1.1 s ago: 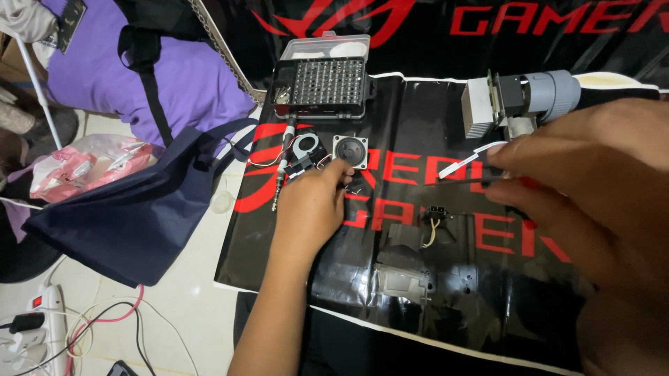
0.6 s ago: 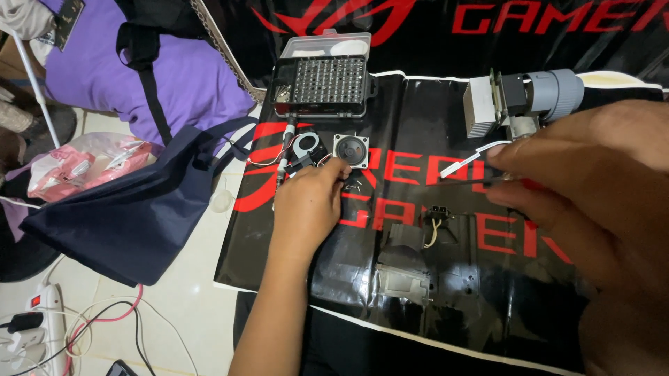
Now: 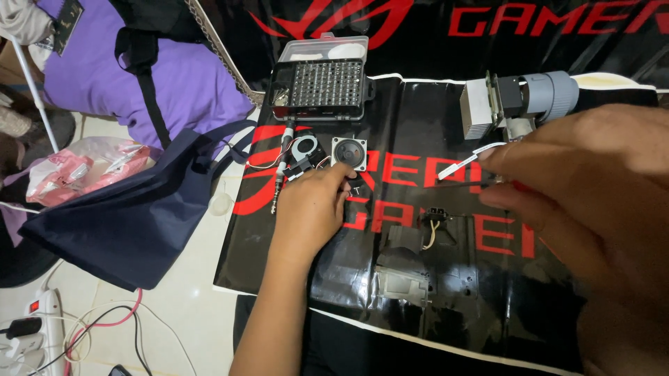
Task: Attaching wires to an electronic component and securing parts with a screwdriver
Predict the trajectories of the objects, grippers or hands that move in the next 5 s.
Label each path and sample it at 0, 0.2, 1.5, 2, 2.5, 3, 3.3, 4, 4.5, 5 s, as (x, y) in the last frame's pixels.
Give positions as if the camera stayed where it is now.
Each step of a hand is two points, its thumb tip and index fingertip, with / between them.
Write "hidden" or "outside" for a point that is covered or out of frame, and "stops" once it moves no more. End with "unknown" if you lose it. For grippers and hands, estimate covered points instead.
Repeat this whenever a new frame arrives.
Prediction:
red-handled screwdriver: (502, 182) (506, 180) hidden hidden (550, 163) (518, 163) (509, 163) stops
small silver screw: hidden hidden (407, 218) (463, 214) (482, 207) (466, 204) (463, 205) (459, 209) stops
left hand: (343, 191)/(346, 176) (344, 193)/(350, 174) (400, 230)/(401, 196) (449, 226)/(460, 194) (444, 223)/(457, 180) (443, 223)/(455, 182) (442, 224)/(456, 183) (442, 226)/(455, 187) stops
right hand: (490, 194)/(495, 168) (502, 200)/(508, 170) unknown

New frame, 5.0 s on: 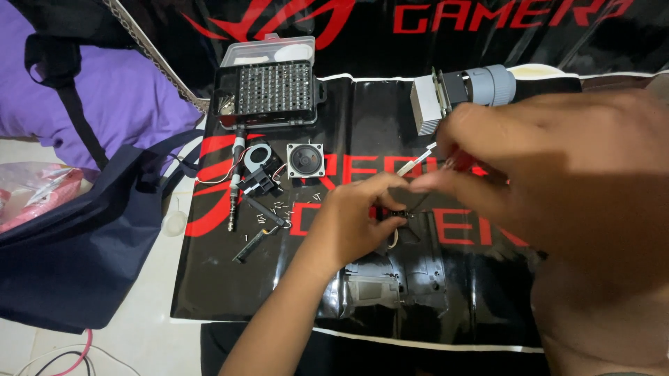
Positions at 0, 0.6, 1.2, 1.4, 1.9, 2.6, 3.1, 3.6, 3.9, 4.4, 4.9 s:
red-handled screwdriver: (447, 167) (443, 178) (411, 142) (401, 152) (448, 143) (459, 155) (435, 163) (460, 168) (460, 161) (457, 160) (465, 168)
right hand: (434, 187)/(463, 154) (414, 172)/(442, 149) (417, 147)/(404, 80) (407, 156)/(375, 109) (472, 127)/(495, 103) (475, 149)/(530, 118) (439, 160)/(479, 127) (484, 169)/(543, 130) (475, 159)/(538, 125) (459, 164)/(526, 140) (466, 169)/(557, 140)

